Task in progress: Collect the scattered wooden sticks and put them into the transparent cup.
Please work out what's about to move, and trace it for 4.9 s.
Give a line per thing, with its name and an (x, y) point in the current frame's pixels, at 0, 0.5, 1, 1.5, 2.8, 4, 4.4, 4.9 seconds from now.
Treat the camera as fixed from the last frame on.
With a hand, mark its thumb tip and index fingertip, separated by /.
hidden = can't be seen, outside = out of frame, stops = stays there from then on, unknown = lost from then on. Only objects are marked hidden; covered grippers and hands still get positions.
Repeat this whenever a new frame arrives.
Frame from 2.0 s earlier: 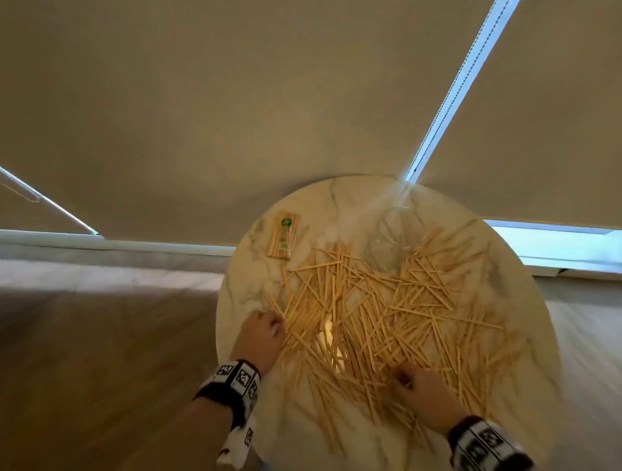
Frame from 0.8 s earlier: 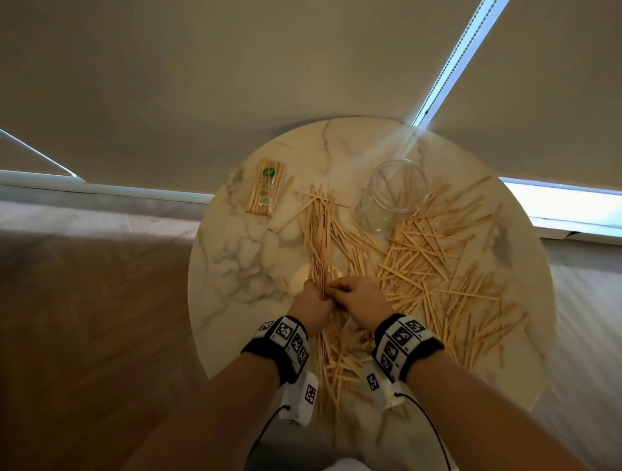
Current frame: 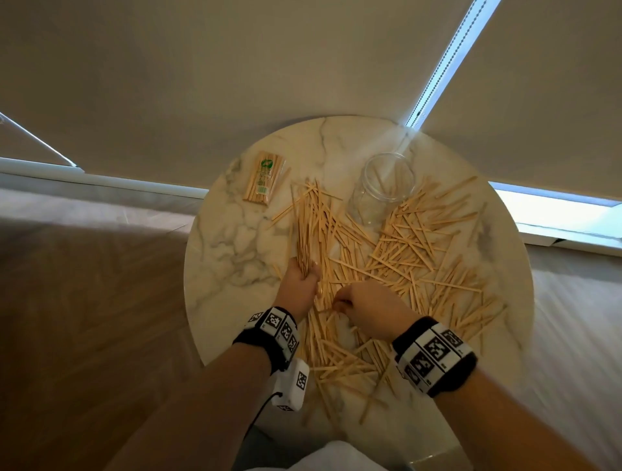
bundle of wooden sticks: (305, 254) (308, 248) (292, 230) (331, 255) (331, 262) (344, 278) (312, 264) (342, 267)
left hand: (315, 264)/(313, 267) (320, 248)/(323, 245) (299, 221)/(300, 223) (344, 256)/(338, 251) (338, 283)/(333, 290) (330, 308)/(324, 312) (326, 271)/(325, 272) (362, 276)/(355, 289)
right hand: (337, 301)/(335, 306) (316, 314)/(330, 281) (351, 318)/(350, 321) (339, 271)/(342, 283) (352, 265)/(350, 272) (387, 230)/(373, 241) (382, 235)/(367, 250) (355, 242)/(349, 245)

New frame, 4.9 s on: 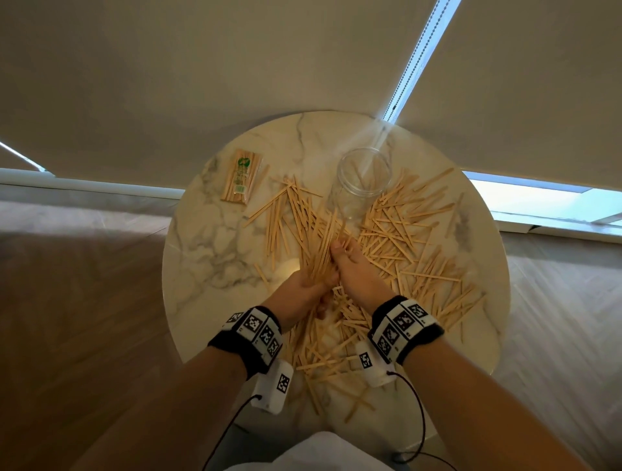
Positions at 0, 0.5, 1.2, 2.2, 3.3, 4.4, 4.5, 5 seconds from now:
bundle of wooden sticks: (322, 264) (331, 285) (323, 259) (308, 219) (319, 277) (338, 249) (348, 230) (359, 180)
left hand: (342, 273)/(336, 285) (345, 299)/(338, 299) (340, 262)/(332, 281) (342, 216)/(326, 232) (336, 295)/(328, 279) (331, 213)/(332, 241) (321, 190)/(335, 214) (380, 200)/(350, 149)
right hand: (334, 239)/(328, 242) (338, 254)/(335, 275) (341, 238)/(340, 233) (302, 306)/(306, 290) (317, 251)/(334, 277) (346, 233)/(348, 249) (368, 217)/(368, 230) (356, 168)/(368, 172)

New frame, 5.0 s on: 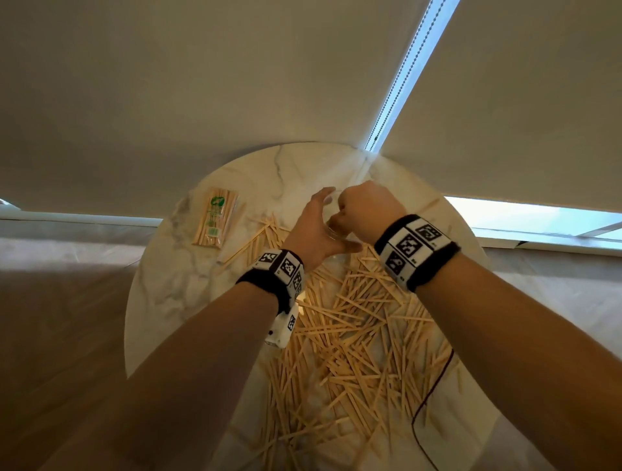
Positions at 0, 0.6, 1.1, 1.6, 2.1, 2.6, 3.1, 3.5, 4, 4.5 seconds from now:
bundle of wooden sticks: hidden hidden hidden (294, 380) (305, 361) (307, 346) (290, 317) (277, 303) (280, 292) (309, 300)
left hand: (363, 249)/(330, 190) (361, 255)/(320, 192) (255, 348)/(233, 347) (284, 374)/(269, 355) (313, 363)/(303, 358) (305, 339)/(302, 322) (294, 313)/(294, 306) (275, 289)/(283, 288) (289, 286)/(291, 279) (323, 298)/(327, 287)
right hand: (336, 213)/(350, 216) (340, 206)/(339, 202) (324, 362)/(340, 371) (327, 365)/(330, 353) (318, 354)/(312, 341) (322, 343)/(317, 333) (298, 330)/(294, 321) (295, 337)/(305, 304) (305, 295)/(308, 272) (299, 260)/(296, 246)

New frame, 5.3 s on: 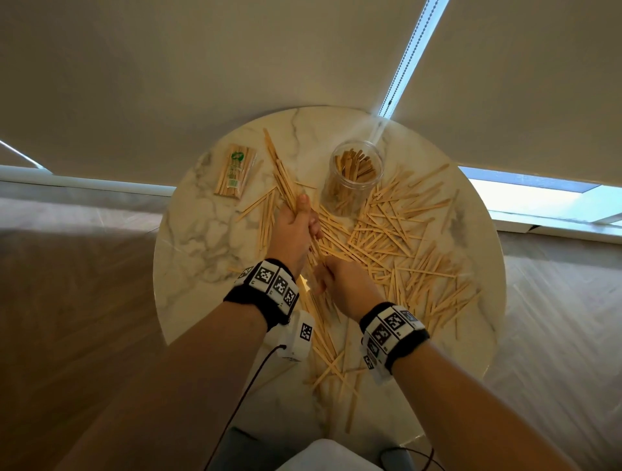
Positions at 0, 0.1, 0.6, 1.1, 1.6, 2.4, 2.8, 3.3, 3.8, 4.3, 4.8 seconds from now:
bundle of wooden sticks: (295, 206) (283, 203) (311, 223) (319, 251) (322, 245) (328, 229) (328, 271) (338, 252) (386, 154) (343, 172) hidden
left hand: (303, 194)/(309, 208) (284, 185)/(293, 193) (319, 221)/(325, 228) (325, 263)/(322, 271) (335, 243)/(335, 255) (343, 229)/(342, 242) (347, 285)/(334, 286) (313, 219)/(325, 242) (337, 185)/(316, 168) (359, 197)/(335, 148) (345, 222)/(318, 186)
right hand: (322, 268)/(320, 284) (330, 283)/(326, 298) (319, 258)/(318, 258) (341, 196)/(337, 214) (350, 207)/(341, 224) (328, 298)/(327, 299) (323, 233)/(337, 260) (361, 225)/(365, 258) (405, 127)/(415, 156) (349, 168)/(351, 169) (359, 190)/(363, 188)

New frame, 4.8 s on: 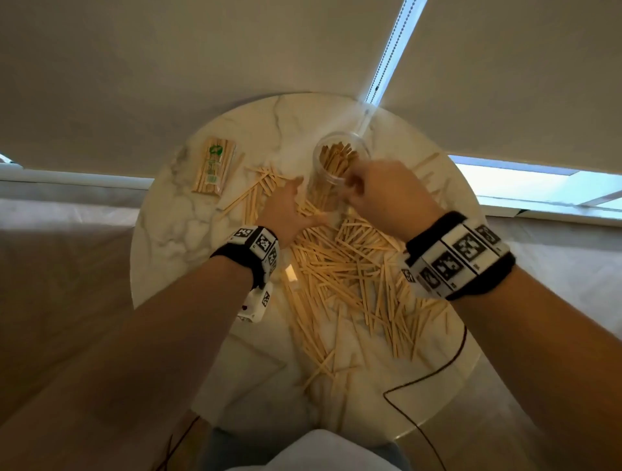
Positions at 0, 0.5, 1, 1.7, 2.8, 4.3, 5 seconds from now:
bundle of wooden sticks: hidden (310, 346) (293, 326) (303, 286) (294, 285) (281, 267) (283, 254)
left hand: (331, 220)/(302, 181) (252, 379)/(248, 348) (296, 323)/(277, 316) (309, 294)/(287, 284) (298, 294)/(289, 301) (287, 251)/(288, 261) (290, 233)/(293, 261)
right hand: (344, 187)/(348, 184) (319, 410)/(353, 408) (311, 340)/(316, 344) (320, 297)/(310, 299) (295, 275)/(298, 283) (283, 301)/(294, 283) (283, 311)/(294, 316)

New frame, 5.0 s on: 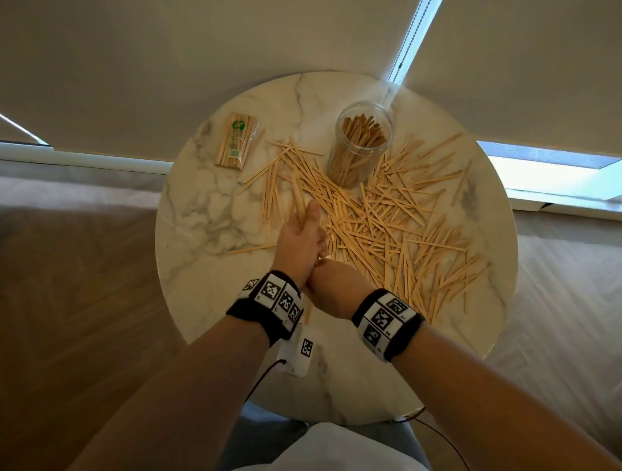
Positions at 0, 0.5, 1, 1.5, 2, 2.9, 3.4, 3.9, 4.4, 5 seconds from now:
bundle of wooden sticks: (303, 221) (285, 211) (284, 226) (307, 216) (320, 243) (251, 233) (265, 248) (309, 244) (304, 240) (245, 212)
small bunch of wooden sticks: hidden hidden (349, 229) (337, 220) hidden hidden hidden hidden hidden hidden
few wooden sticks: hidden hidden hidden hidden hidden hidden (342, 276) (326, 271) hidden hidden
left hand: (312, 199)/(314, 226) (290, 190)/(301, 211) (294, 220)/(298, 238) (319, 209)/(329, 216) (334, 249)/(321, 267) (250, 247)/(243, 238) (265, 255)/(261, 253) (325, 233)/(328, 255) (316, 248)/(313, 259) (262, 210)/(254, 217)
right hand: (302, 279)/(312, 287) (308, 270)/(315, 272) (350, 237)/(350, 231) (332, 217)/(329, 219) (329, 190)/(324, 201) (324, 273)/(323, 276) (337, 277)/(341, 279) (322, 260)/(324, 265) (324, 205)/(330, 194) (306, 212)/(332, 201)

